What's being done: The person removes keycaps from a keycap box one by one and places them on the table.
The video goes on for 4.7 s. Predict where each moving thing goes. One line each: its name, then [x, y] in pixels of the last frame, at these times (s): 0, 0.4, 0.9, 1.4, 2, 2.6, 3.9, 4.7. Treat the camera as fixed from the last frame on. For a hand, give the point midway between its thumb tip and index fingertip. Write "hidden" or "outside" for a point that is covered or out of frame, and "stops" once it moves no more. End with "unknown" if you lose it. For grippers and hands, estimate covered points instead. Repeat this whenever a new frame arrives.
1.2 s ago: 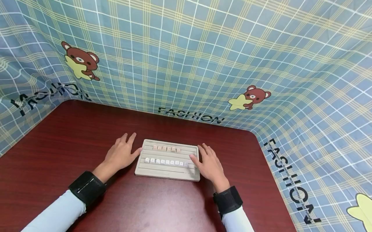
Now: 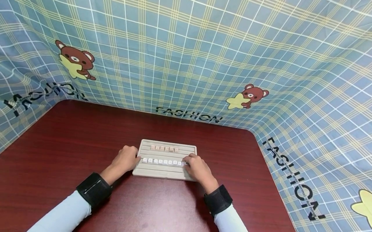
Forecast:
white keycap: [184, 164] [184, 164] [184, 164] [186, 163] [199, 160] [209, 162] hidden [209, 164]
right hand: [184, 164] [184, 165] [184, 165] [187, 163] [199, 161] [209, 163] [205, 160] [180, 161]

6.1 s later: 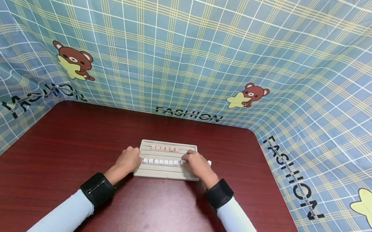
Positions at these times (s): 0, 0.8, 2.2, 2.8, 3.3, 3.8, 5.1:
white keycap: [183, 162] [204, 157] [207, 160] hidden hidden [207, 160] [207, 160]
right hand: [182, 163] [204, 158] [207, 161] [204, 158] [186, 157] [175, 161] [174, 164]

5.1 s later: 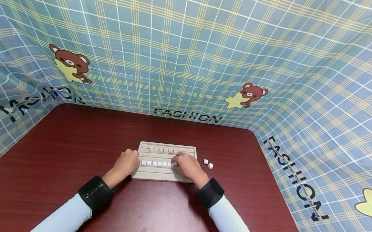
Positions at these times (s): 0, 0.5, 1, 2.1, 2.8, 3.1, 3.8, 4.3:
white keycap: [174, 164] [176, 163] [190, 157] [201, 155] stops
right hand: [172, 166] [174, 164] [186, 158] [200, 155] [200, 157] [201, 157] [191, 155] [170, 163]

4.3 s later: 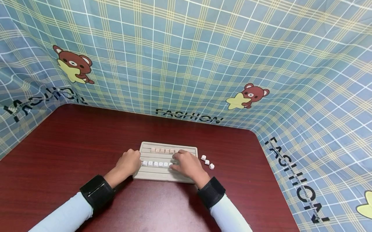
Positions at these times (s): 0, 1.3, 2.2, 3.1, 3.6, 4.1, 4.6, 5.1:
white keycap: [170, 165] [170, 165] [171, 164] [190, 162] [196, 161] [202, 162] stops
right hand: [172, 163] [170, 166] [170, 165] [189, 163] [196, 162] [201, 164] stops

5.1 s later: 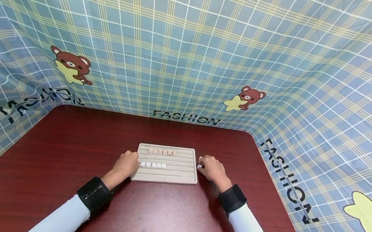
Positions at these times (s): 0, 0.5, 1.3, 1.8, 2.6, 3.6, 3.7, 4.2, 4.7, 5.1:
white keycap: [164, 166] [164, 166] [164, 166] [164, 166] [164, 165] [165, 165] [167, 164] [180, 158] [200, 163] [204, 165]
right hand: [199, 167] [190, 162] [168, 165] [164, 166] [164, 167] [165, 165] [166, 165] [180, 160] [200, 166] [205, 167]

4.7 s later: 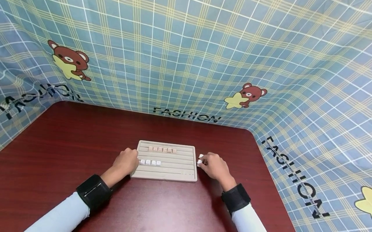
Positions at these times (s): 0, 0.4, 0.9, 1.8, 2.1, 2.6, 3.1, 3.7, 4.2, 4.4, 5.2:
white keycap: [159, 163] [159, 163] [159, 163] [159, 163] [159, 163] [159, 163] [158, 163] [159, 163] [158, 163] [160, 163] [177, 162]
right hand: [200, 164] [205, 165] [206, 168] [203, 164] [191, 161] [165, 161] [158, 164] [158, 164] [159, 164] [160, 164] [176, 163]

